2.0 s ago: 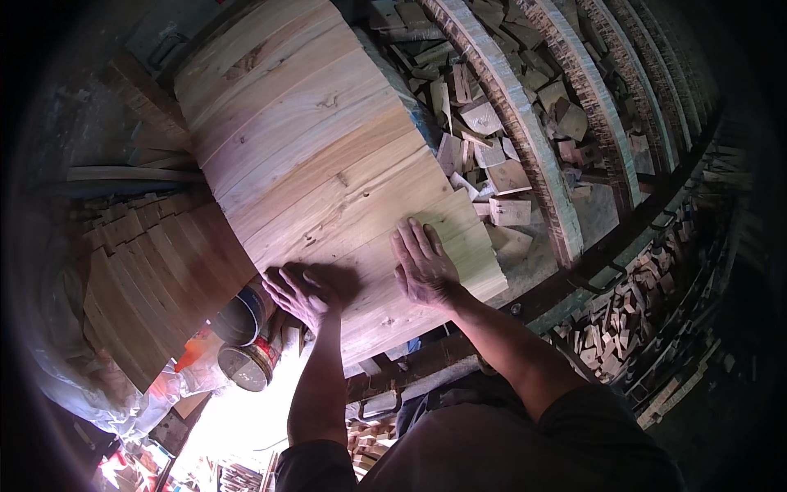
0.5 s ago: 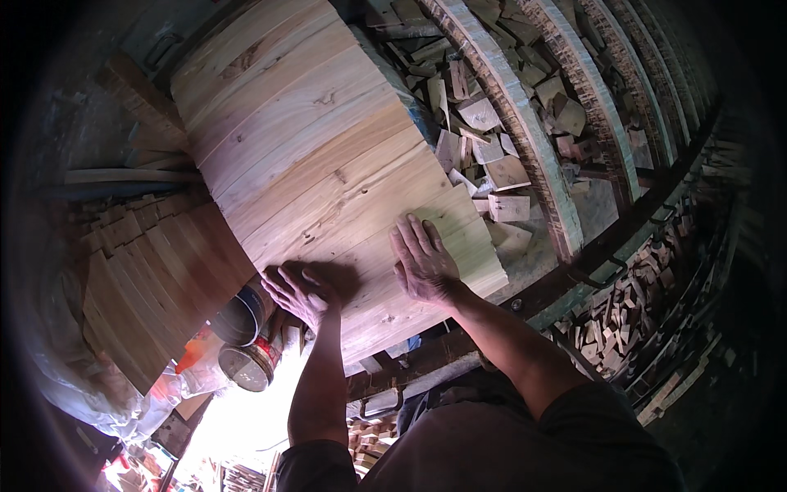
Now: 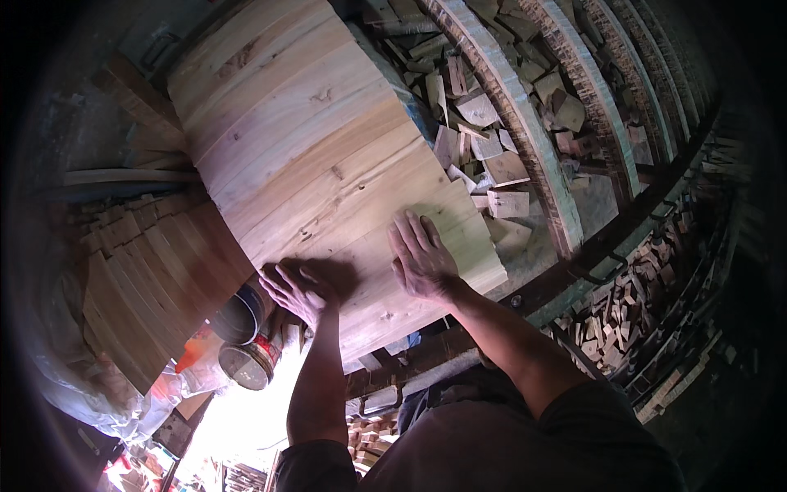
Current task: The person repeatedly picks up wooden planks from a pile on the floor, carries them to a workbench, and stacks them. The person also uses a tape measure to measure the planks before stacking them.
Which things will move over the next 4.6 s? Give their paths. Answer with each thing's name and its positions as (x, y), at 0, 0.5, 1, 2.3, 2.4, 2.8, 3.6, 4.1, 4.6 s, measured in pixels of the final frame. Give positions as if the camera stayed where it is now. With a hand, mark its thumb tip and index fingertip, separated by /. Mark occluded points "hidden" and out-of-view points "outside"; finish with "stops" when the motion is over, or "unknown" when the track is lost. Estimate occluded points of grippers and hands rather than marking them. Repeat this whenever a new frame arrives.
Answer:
narrow pale wooden plank: hidden hidden hidden (449, 441) (449, 441) (449, 441) (456, 435) (470, 453) (495, 461)
left hand: (303, 268)/(276, 263) (304, 267)/(278, 262) (311, 260)/(278, 259) (456, 419)/(444, 410) (461, 408)/(447, 400) (475, 401)/(463, 393) (480, 418)/(463, 428) (485, 443)/(472, 432) (493, 459)/(488, 441)
right hand: (399, 263)/(395, 226) (400, 261)/(397, 225) (402, 256)/(397, 219) (503, 380)/(495, 376) (514, 371)/(504, 362) (551, 328)/(539, 322) (542, 320)/(531, 310) (511, 398)/(499, 390) (534, 418)/(521, 411)

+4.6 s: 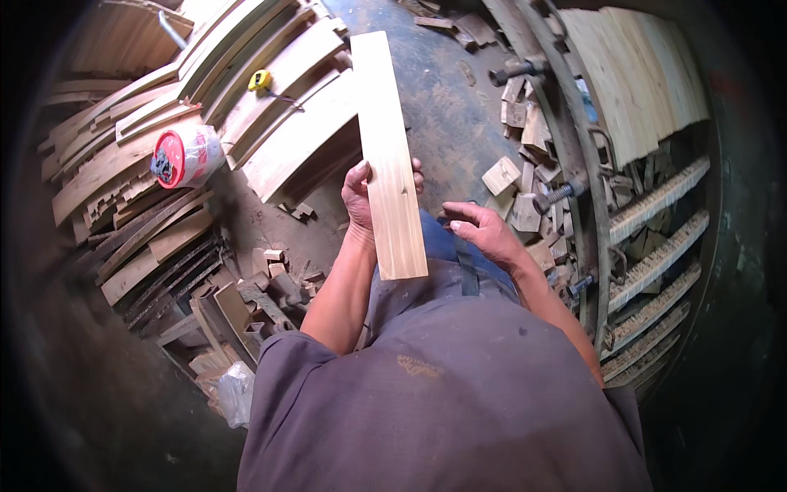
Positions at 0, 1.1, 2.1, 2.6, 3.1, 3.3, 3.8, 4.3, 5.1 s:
narrow pale wooden plank: (389, 157) (640, 215) (627, 236) (625, 228) (636, 249) (641, 255) stops
wide wooden plank with small knots: (299, 138) (299, 138) (299, 138) (299, 138) (299, 138) (299, 138) (310, 132) (300, 134) (567, 213)
left hand: (362, 162)/(406, 148) (536, 174)/(532, 158) (435, 267)/(415, 245) (449, 295)/(432, 271) (364, 255)/(343, 238) (339, 209)/(317, 188) (308, 171)/(307, 131) (288, 154)/(285, 142) (528, 224)/(524, 181)
right hand: (453, 227)/(445, 207) (642, 284)/(616, 251) (626, 293)/(643, 281) (627, 280)/(637, 272) (631, 260)/(642, 251) (629, 261)/(640, 248) (555, 288)/(561, 261) (524, 279)/(527, 256) (557, 299)/(551, 271)

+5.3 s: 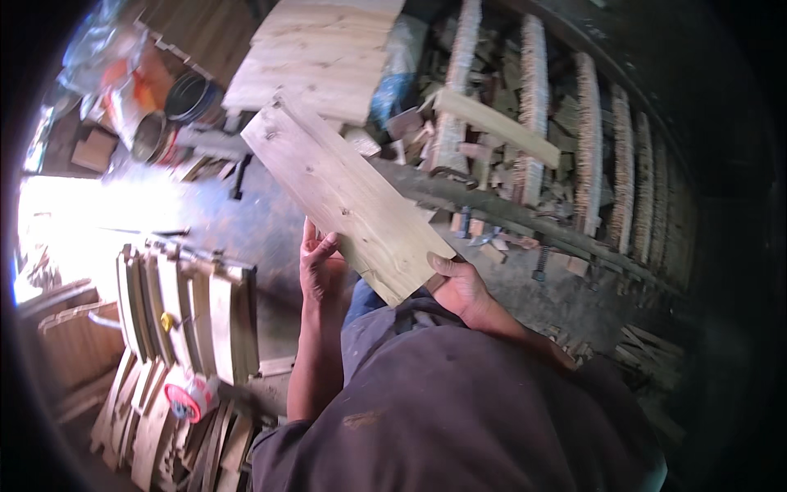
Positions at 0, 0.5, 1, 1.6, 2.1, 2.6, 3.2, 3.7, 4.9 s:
narrow pale wooden plank: (498, 124) (498, 124) (498, 124) (498, 124) (499, 124) (500, 107) (502, 108) (507, 103) (507, 103)
wide wooden plank with small knots: (344, 199) (458, 171) (535, 145) (507, 104) (513, 83) stops
left hand: (340, 238)/(327, 205) (386, 154)/(398, 141) (439, 170)/(424, 153) (419, 169)/(401, 166) (422, 168)/(405, 166) (421, 172)/(404, 170) (430, 166)/(412, 162) (426, 160)/(417, 156) (303, 432)/(290, 442)
right hand: (433, 258)/(418, 237) (534, 238)/(529, 216) (587, 180)/(575, 175) (547, 126)/(554, 118) (520, 147)/(518, 119) (514, 126)/(506, 98) (521, 130)/(511, 101) (478, 205)/(476, 176) (428, 261)/(412, 254)

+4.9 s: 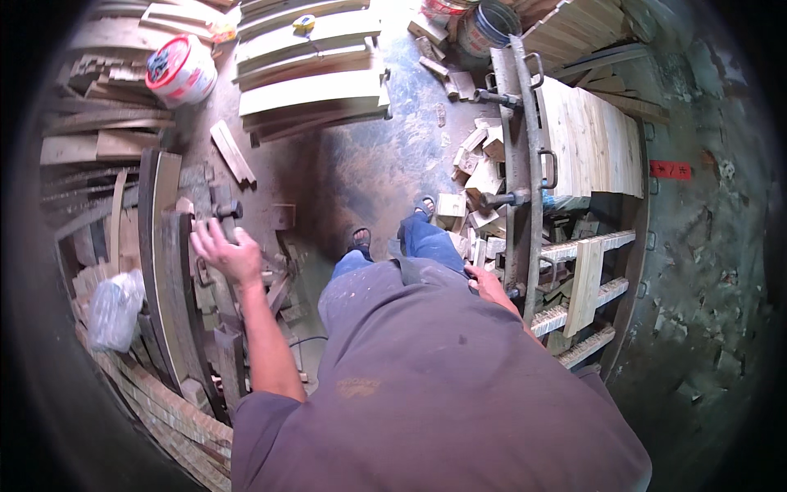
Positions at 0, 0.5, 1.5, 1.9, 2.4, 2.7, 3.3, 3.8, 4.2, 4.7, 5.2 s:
yellow tape measure: (304, 23) (304, 23) (287, 50) (343, 106) (484, 275) (485, 314) (497, 333) (551, 370) (580, 332) (580, 340) (580, 340)
left hand: (236, 228)/(214, 216) (319, 118)/(300, 105) (297, 41)/(290, 40) (350, 80)/(341, 81) (465, 287)/(473, 273) (458, 322)/(479, 318) (478, 315)/(489, 315) (554, 259)/(557, 247) (538, 281)/(540, 272) stops
right hand: (473, 282)/(468, 266) (503, 241)/(501, 226) (435, 266)/(441, 253) (416, 303)/(422, 289) (475, 286)/(470, 273) (460, 311)/(466, 300) (472, 327)/(483, 314) (539, 364)/(537, 363) (572, 327)/(569, 327) (572, 336)/(569, 335) (570, 337)/(569, 336)

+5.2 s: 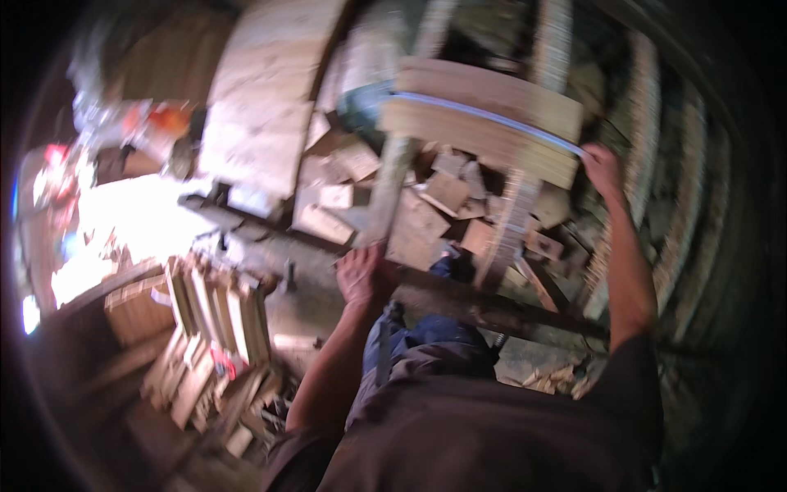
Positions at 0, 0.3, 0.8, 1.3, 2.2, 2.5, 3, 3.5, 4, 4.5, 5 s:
yellow tape measure: (589, 155) (547, 194) (437, 261) (322, 362) (284, 366) (276, 369) (265, 362) (274, 358) (274, 354) (278, 357) (287, 356)
left hand: (385, 263)/(379, 249) (398, 266)/(387, 244) (363, 319)/(357, 298) (286, 339)/(281, 324) (240, 335)/(230, 332) (228, 329)/(220, 324) (225, 325)/(217, 322) (213, 328)/(211, 326) (228, 325)/(214, 311) (231, 322)/(219, 320) (240, 353)/(236, 349)
right hand: (585, 155)/(584, 154) (544, 196)/(546, 190) (424, 265)/(425, 256) (307, 347)/(306, 343) (273, 349)/(276, 349) (268, 351)/(272, 351) (257, 346)/(261, 344) (266, 345)/(273, 337) (266, 342)/(275, 335) (271, 344)/(279, 337) (279, 345)/(288, 338)

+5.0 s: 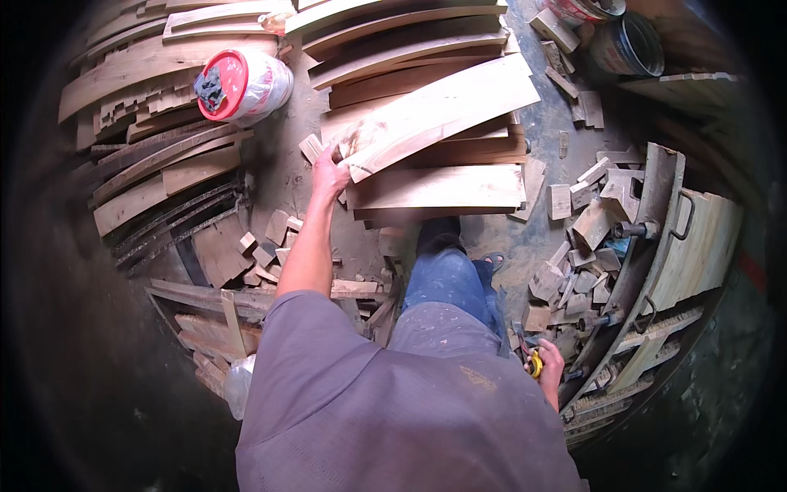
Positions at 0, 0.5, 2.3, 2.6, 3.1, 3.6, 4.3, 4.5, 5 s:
yellow tape measure: (535, 363) (542, 360) (531, 349) (562, 361) (569, 415) (592, 415) (588, 426) (588, 426) (598, 423)
long wooden plank with dark swirled knot: (440, 118) (447, 141) (481, 185) (611, 337) (590, 415) (615, 413) (608, 427) (606, 429) (615, 416)
left hand: (343, 163)/(336, 141) (377, 194)/(372, 189) (425, 223)/(451, 237) (526, 355)/(537, 321) (545, 414)/(580, 377) (598, 395)/(624, 350) (603, 403)/(621, 391) (601, 405)/(625, 396) (575, 381)/(590, 366)
right hand: (543, 350)/(540, 340) (549, 346)/(546, 336) (537, 337)/(535, 322) (572, 360)/(578, 328) (581, 421)/(599, 388) (601, 421)/(613, 396) (593, 431)/(598, 420) (594, 429)/(600, 421) (606, 419)/(610, 413)

